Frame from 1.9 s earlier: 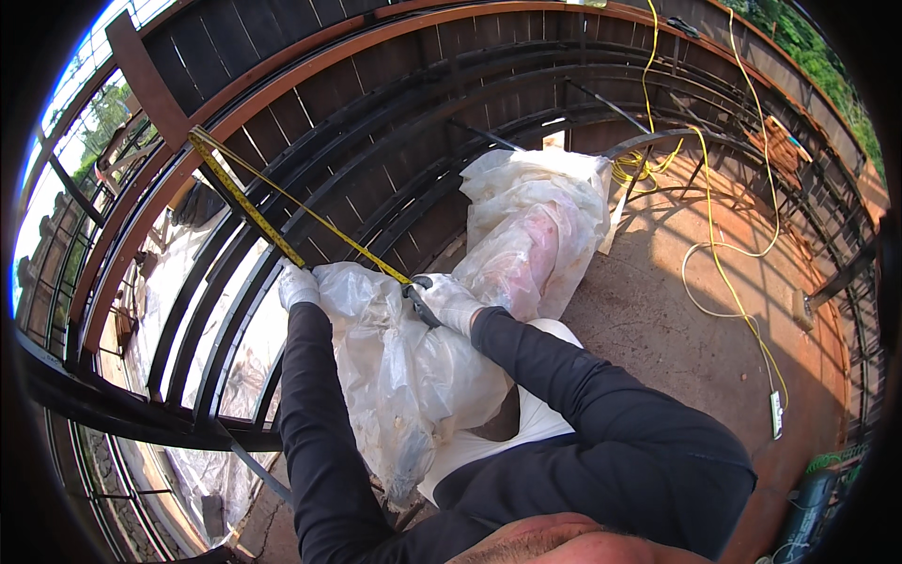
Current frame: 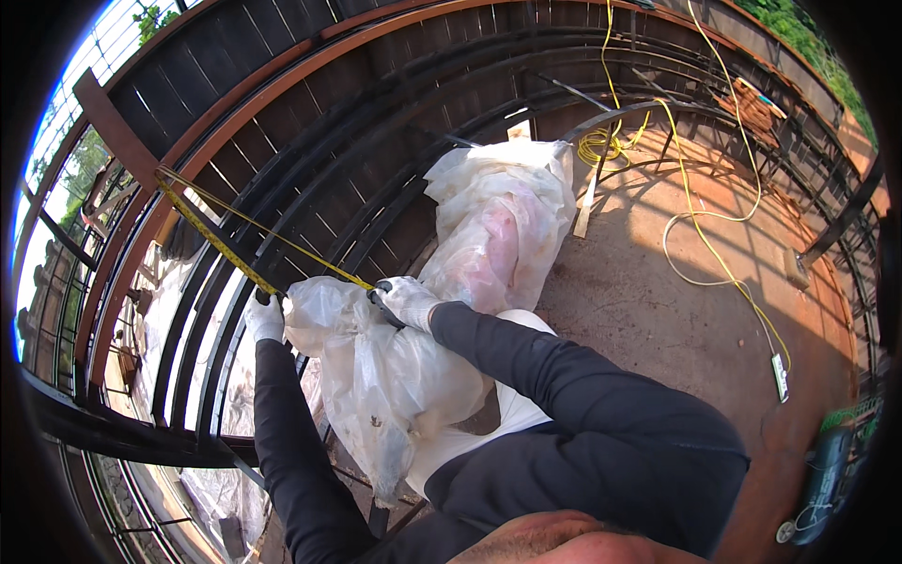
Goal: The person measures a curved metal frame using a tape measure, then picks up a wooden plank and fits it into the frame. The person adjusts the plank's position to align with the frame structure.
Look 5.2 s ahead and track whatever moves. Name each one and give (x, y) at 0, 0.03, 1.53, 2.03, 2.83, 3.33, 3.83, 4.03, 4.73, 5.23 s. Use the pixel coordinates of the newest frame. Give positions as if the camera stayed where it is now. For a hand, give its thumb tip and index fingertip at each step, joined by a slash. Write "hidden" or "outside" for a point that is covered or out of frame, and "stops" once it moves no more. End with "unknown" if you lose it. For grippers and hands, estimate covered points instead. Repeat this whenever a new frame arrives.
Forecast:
tape measure with yellow blade: (381, 300) (382, 300) (394, 294) (394, 297) (398, 293) (396, 295) (397, 294) (396, 296) (398, 292) (401, 287)
left hand: (272, 295)/(263, 291) (269, 301)/(262, 298) (295, 404)/(295, 399) (267, 396)/(272, 394) (273, 393)/(271, 390) (285, 394)/(287, 394) (296, 397)/(299, 398) (296, 399)/(301, 401) (303, 394)/(300, 393) (302, 389)/(296, 386)
right hand: (377, 291)/(380, 294) (377, 291)/(379, 295) (388, 289)/(389, 282) (387, 284)/(390, 279) (394, 281)/(395, 275) (393, 284)/(394, 275) (396, 281)/(394, 273) (400, 281)/(395, 272) (392, 278)/(395, 271) (404, 278)/(391, 271)

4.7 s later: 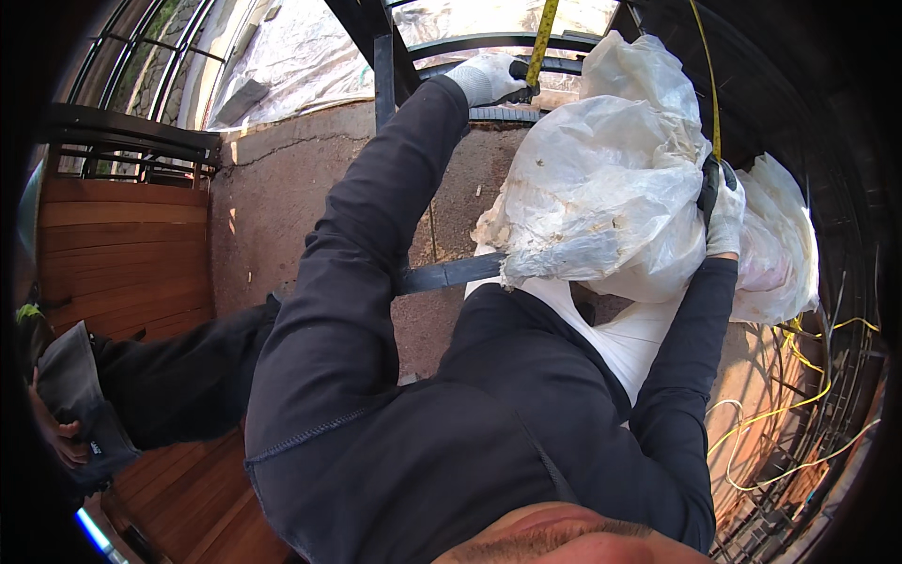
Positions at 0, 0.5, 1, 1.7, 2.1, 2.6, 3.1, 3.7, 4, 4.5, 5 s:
tape measure with yellow blade: (710, 180) (713, 181) (713, 180) (709, 180) (701, 172) (693, 165) (683, 156) (680, 153) (681, 152) (683, 153) (668, 146)
left hand: (529, 86)/(519, 80) (527, 81)/(519, 71) (530, 83)/(519, 71) (528, 92)/(525, 90) (514, 86)/(511, 79) (513, 88)/(517, 89) (504, 85)/(508, 86) (497, 84)/(500, 84) (503, 86)/(506, 86) stops
right hand: (711, 164)/(709, 161) (709, 176)/(711, 158) (709, 175)/(710, 158) (708, 171)/(708, 163) (708, 167)/(701, 161) (702, 166)/(696, 162) (698, 159)/(693, 154) stops

